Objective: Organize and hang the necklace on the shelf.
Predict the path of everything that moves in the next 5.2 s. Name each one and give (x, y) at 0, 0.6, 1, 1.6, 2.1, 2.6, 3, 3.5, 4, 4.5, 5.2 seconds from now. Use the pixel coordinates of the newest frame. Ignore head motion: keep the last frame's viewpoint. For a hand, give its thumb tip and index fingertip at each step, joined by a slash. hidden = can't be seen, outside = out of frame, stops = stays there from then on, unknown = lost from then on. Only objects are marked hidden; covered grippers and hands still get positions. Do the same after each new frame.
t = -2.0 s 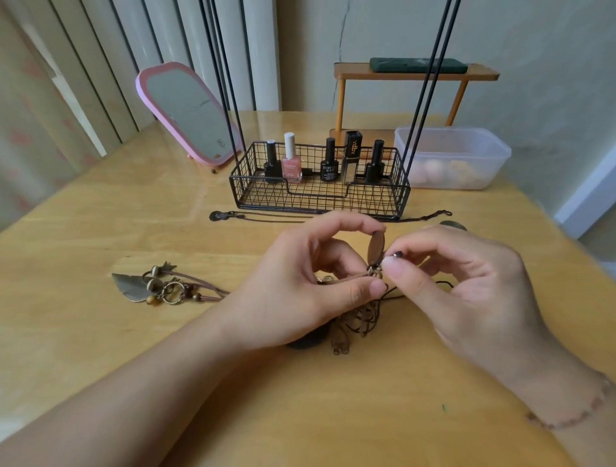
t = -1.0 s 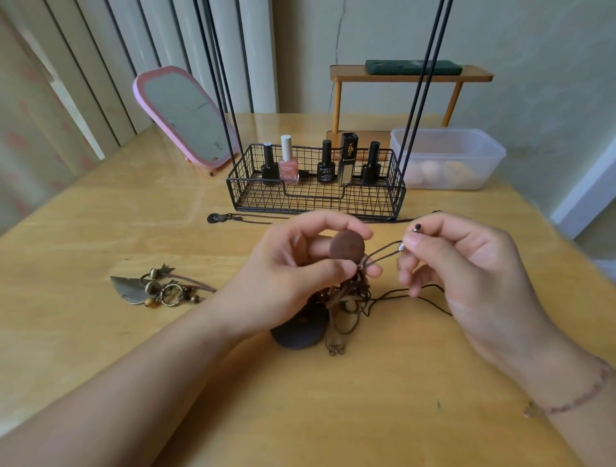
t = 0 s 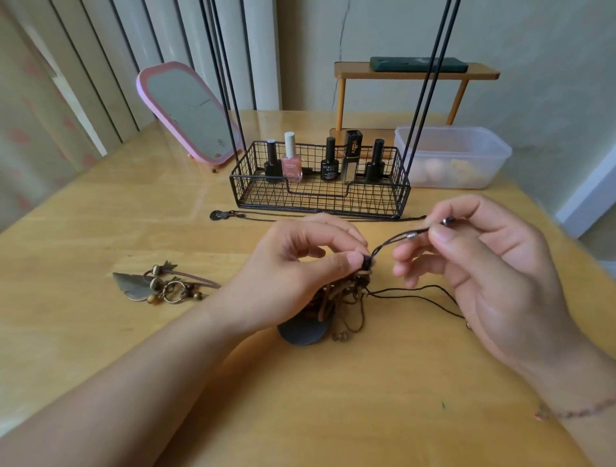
tangled bunch of cord necklaces with pendants: (335, 297) (337, 295) (343, 294) (349, 297) (347, 305) (346, 303) (352, 306) (345, 300) (344, 301) (343, 299) (337, 304)
left hand: (365, 258)/(368, 265) (363, 250)/(366, 249) (358, 246)/(363, 247) (367, 262)/(366, 254) (364, 261)/(368, 246) (356, 245)/(365, 237) (376, 291)/(376, 224) (352, 245)/(354, 231) (348, 241)/(354, 236) (333, 259)/(338, 265) (358, 247)/(338, 250)
right hand: (452, 225)/(433, 226) (376, 270)/(359, 260) (380, 272)/(375, 266) (397, 258)/(390, 262) (387, 257)/(370, 244) (378, 279)/(367, 272) (383, 265)/(372, 275) (385, 265)/(367, 259) (363, 282)/(364, 267) (397, 248)/(388, 250) (378, 277)/(360, 254)

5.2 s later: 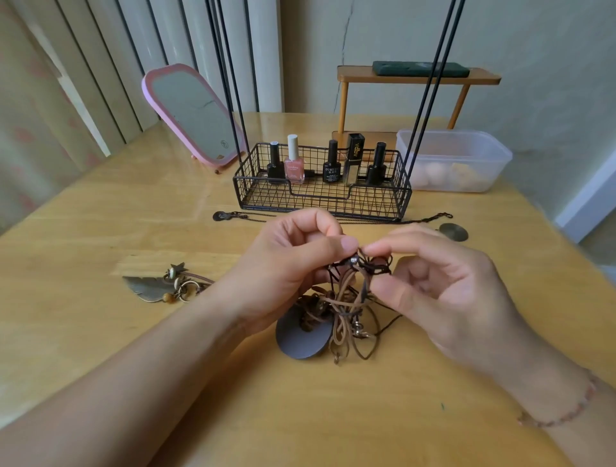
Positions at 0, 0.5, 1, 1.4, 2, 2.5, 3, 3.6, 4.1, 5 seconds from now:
tangled bunch of cord necklaces with pendants: (339, 304) (340, 306) (337, 310) (339, 306) (348, 314) (347, 316) (341, 310) (343, 312) (346, 316) (344, 297)
left hand: (360, 248)/(341, 251) (347, 265)/(334, 258) (357, 259)/(367, 249) (349, 248)/(364, 244) (372, 276)/(373, 279) (338, 303)/(382, 275) (367, 265)/(359, 254) (367, 285)/(363, 262) (372, 296)/(378, 243) (343, 221)/(363, 231)
right hand: (380, 278)/(363, 256) (393, 252)/(386, 256) (381, 260)/(378, 264) (402, 241)/(393, 249) (415, 233)/(389, 219) (443, 244)/(420, 217) (409, 236)/(398, 225) (376, 276)/(367, 243) (375, 271)/(374, 258) (421, 228)/(408, 232)

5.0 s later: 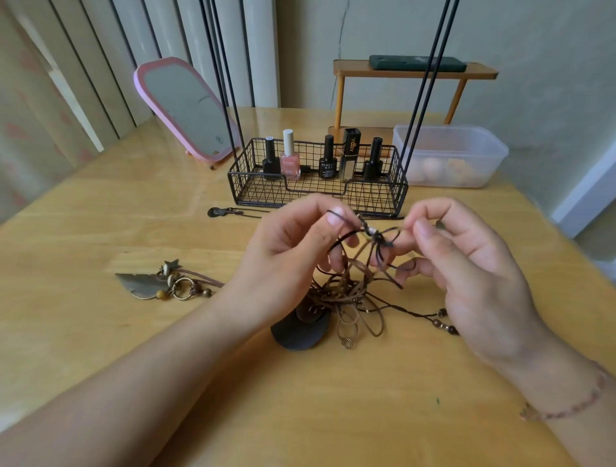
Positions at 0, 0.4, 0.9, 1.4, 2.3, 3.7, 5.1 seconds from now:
tangled bunch of cord necklaces with pendants: (339, 293) (335, 299) (337, 303) (319, 303) (311, 268) (315, 267) (320, 278)
left hand: (338, 217)/(358, 226) (314, 191)/(372, 216) (302, 181)/(372, 246) (257, 155)/(327, 246) (199, 143)/(312, 133) (211, 148)/(315, 134) (244, 154)/(344, 151)
right hand: (417, 223)/(403, 227) (389, 297)/(417, 238) (414, 223)/(395, 241) (423, 233)/(413, 240) (354, 289)/(349, 296) (376, 264)/(376, 255) (374, 273)/(364, 252)

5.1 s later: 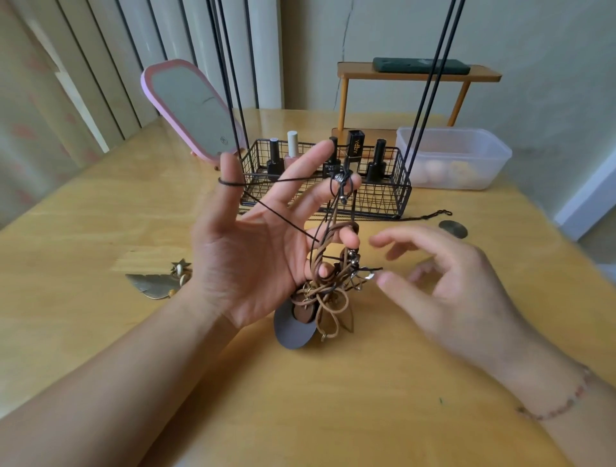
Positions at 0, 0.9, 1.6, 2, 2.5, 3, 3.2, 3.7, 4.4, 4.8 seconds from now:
tangled bunch of cord necklaces with pendants: (325, 277) (337, 285) (344, 293) (348, 296) (351, 294) (347, 291) (352, 298) (336, 288) (334, 297) (351, 305)
left hand: (253, 156)/(349, 153) (264, 204)/(246, 160) (364, 242)/(363, 257) (362, 250)/(366, 262) (359, 242)/(352, 263) (348, 229)/(341, 253) (358, 250)/(351, 271) (333, 215)/(329, 236) (344, 224)/(338, 234) (368, 252)/(370, 245)
right hand: (378, 274)/(369, 252) (386, 260)/(378, 257) (377, 264)/(370, 243) (377, 265)/(372, 248) (393, 255)/(390, 254) (398, 249)/(395, 248) (396, 249)/(393, 250) (383, 268)/(374, 274) (380, 329)/(371, 338) (383, 254)/(378, 260)

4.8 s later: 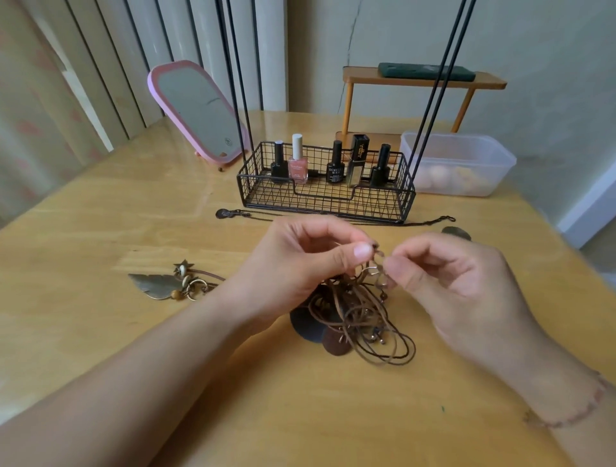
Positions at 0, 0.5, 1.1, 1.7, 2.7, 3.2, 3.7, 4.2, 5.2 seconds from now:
tangled bunch of cord necklaces with pendants: (354, 310) (359, 311) (350, 307) (352, 312) (348, 321) (346, 322) (346, 319) stops
left hand: (372, 257)/(374, 251) (367, 273)/(374, 272) (356, 253)/(366, 260) (366, 265)/(376, 256) (366, 277)/(378, 269) (367, 285)/(384, 283) (364, 279)/(381, 277) (374, 294)/(384, 289) (360, 273)/(374, 262)
right hand: (388, 260)/(382, 266) (499, 212)/(503, 237) (391, 295)/(403, 318) (377, 290)/(382, 276) (378, 285)/(382, 274) (416, 235)/(416, 234) (403, 264)/(403, 253) (413, 241)/(423, 233) (407, 259)/(407, 280)

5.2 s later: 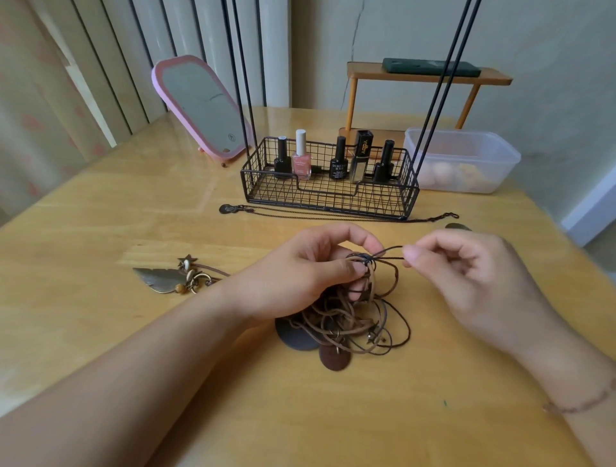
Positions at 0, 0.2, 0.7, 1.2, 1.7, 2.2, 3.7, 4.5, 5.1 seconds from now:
tangled bunch of cord necklaces with pendants: (346, 312) (347, 313) (349, 314) (352, 311) (356, 313) (355, 314) (360, 312) (358, 313) (359, 320)
left hand: (363, 268)/(378, 257) (370, 272)/(374, 277) (375, 277)/(374, 280) (377, 271)/(376, 253) (388, 270)/(377, 251) (382, 267)/(379, 259) (371, 255)/(370, 263) (384, 266)/(384, 254) (379, 286)/(375, 292)
right hand: (410, 254)/(410, 276) (394, 262)/(405, 280) (369, 275)/(380, 286) (394, 271)/(384, 279) (398, 271)/(387, 274) (380, 272)/(384, 272) (397, 274)/(409, 299) (388, 264)/(387, 265) (393, 252)/(394, 296)

